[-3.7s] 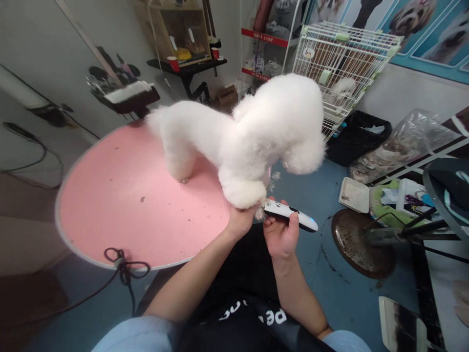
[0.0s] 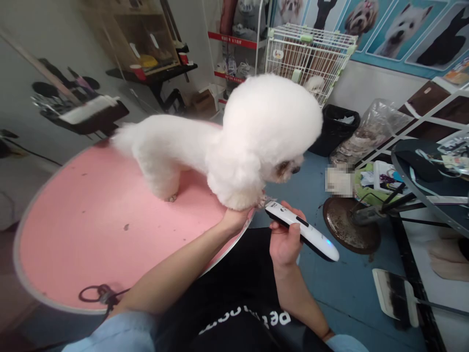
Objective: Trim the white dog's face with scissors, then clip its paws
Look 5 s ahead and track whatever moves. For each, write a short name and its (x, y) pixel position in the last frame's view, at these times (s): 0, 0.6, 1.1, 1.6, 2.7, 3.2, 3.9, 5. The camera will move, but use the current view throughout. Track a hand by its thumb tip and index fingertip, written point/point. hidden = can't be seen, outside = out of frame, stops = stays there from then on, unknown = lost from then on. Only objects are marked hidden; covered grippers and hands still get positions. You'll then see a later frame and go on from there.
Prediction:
white and black electric pet clipper: (300, 228) (295, 227) (295, 250) (295, 239) (294, 216) (299, 221) (286, 245) (280, 252)
right hand: (294, 222)/(291, 211) (293, 227)/(288, 207) (270, 234)/(280, 228) (270, 231)/(281, 220) (288, 216)/(287, 205) (293, 216)/(286, 204) (263, 236)/(280, 223) (259, 238)/(276, 230)

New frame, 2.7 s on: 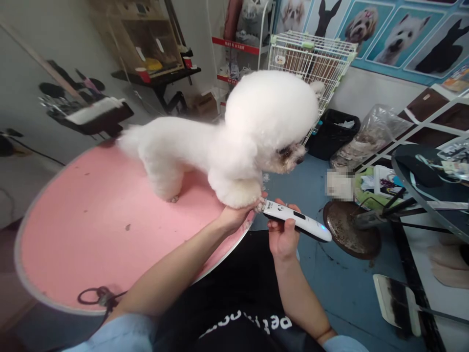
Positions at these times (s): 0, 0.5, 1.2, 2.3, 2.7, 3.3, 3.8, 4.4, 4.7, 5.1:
white and black electric pet clipper: (295, 219) (300, 224) (288, 248) (281, 255) (283, 252) (296, 249) (283, 247) (301, 233) (301, 233) (278, 248)
right hand: (290, 219)/(288, 208) (295, 219)/(287, 207) (264, 238)/(282, 225) (261, 240)/(278, 233) (262, 237)/(279, 228) (271, 238)/(281, 224) (262, 232)/(272, 221) (282, 225)/(293, 219) (281, 226)/(293, 217) (257, 238)/(276, 222)

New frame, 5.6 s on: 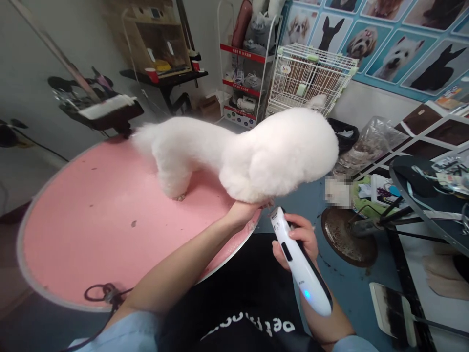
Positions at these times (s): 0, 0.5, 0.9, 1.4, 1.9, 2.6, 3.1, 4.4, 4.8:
white and black electric pet clipper: (299, 260) (303, 255) (309, 233) (310, 246) (303, 243) (311, 222) (305, 234) (306, 220) (304, 216)
left hand: (274, 199)/(270, 201) (273, 200)/(269, 201) (272, 199)/(268, 198) (272, 199)/(268, 202) (273, 200)/(271, 199) (271, 198)/(268, 192) stops
right hand: (274, 241)/(290, 237) (277, 238)/(292, 231) (282, 232)/(290, 215) (284, 236)/(294, 223) (277, 235)/(286, 223) (300, 220)/(302, 214) (290, 225)/(298, 219) (304, 214)/(298, 207) (305, 210)/(297, 205)

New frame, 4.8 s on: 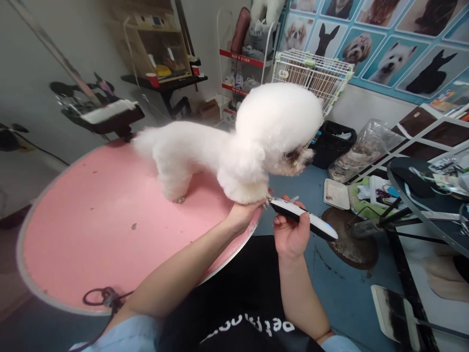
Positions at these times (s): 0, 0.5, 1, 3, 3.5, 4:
white and black electric pet clipper: (303, 217) (310, 242) (285, 246) (277, 232) (279, 264) (262, 261)
fluffy white dog: (231, 150) (231, 150) (231, 151) (227, 159) (232, 156) hidden
left hand: (271, 197)/(267, 192) (269, 188)/(270, 191) (272, 192)/(273, 192) (259, 198)/(267, 198) (272, 189)/(274, 183) unknown
right hand: (304, 211)/(296, 206) (287, 234)/(300, 223) (262, 235)/(280, 226) (270, 232)/(264, 224) (257, 257)/(275, 237) (247, 245)/(267, 236)

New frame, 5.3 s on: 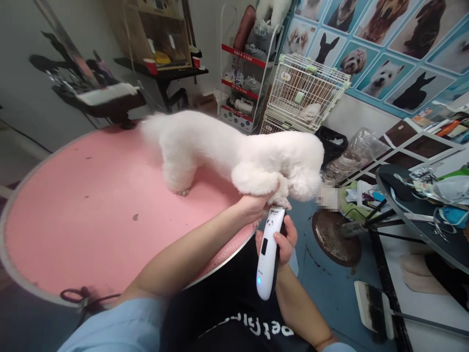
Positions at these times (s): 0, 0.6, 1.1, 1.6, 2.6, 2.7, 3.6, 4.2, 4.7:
white and black electric pet clipper: (270, 250) (275, 249) (278, 248) (300, 239) (309, 232) (311, 235) (298, 239) (307, 244) (301, 233)
left hand: (286, 176)/(285, 191) (283, 182)/(285, 195) (286, 184)/(282, 189) (279, 189)/(277, 185) (280, 192)/(271, 191) (281, 193)/(272, 192) (281, 190)/(273, 189) (279, 191)/(271, 188) (281, 189)/(274, 185)
right hand: (259, 234)/(272, 238) (263, 228)/(277, 233) (263, 232)/(281, 229) (291, 242)/(281, 226) (295, 224)/(301, 217) (295, 224)/(301, 219) (287, 231)/(294, 220) (293, 235)/(297, 221) (294, 235)/(296, 213)

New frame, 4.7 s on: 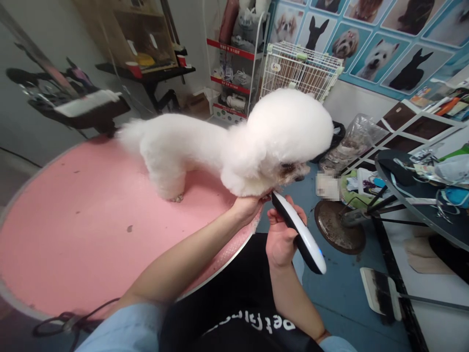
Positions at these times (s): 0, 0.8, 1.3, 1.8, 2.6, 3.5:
white and black electric pet clipper: (299, 231) (287, 241) (290, 239) (305, 230) (295, 230) (307, 217)
right hand: (292, 234)/(293, 210) (273, 229)/(282, 226) (272, 227)/(283, 226) (282, 230)/(286, 215) (273, 231)/(287, 215) (299, 212)/(298, 207)

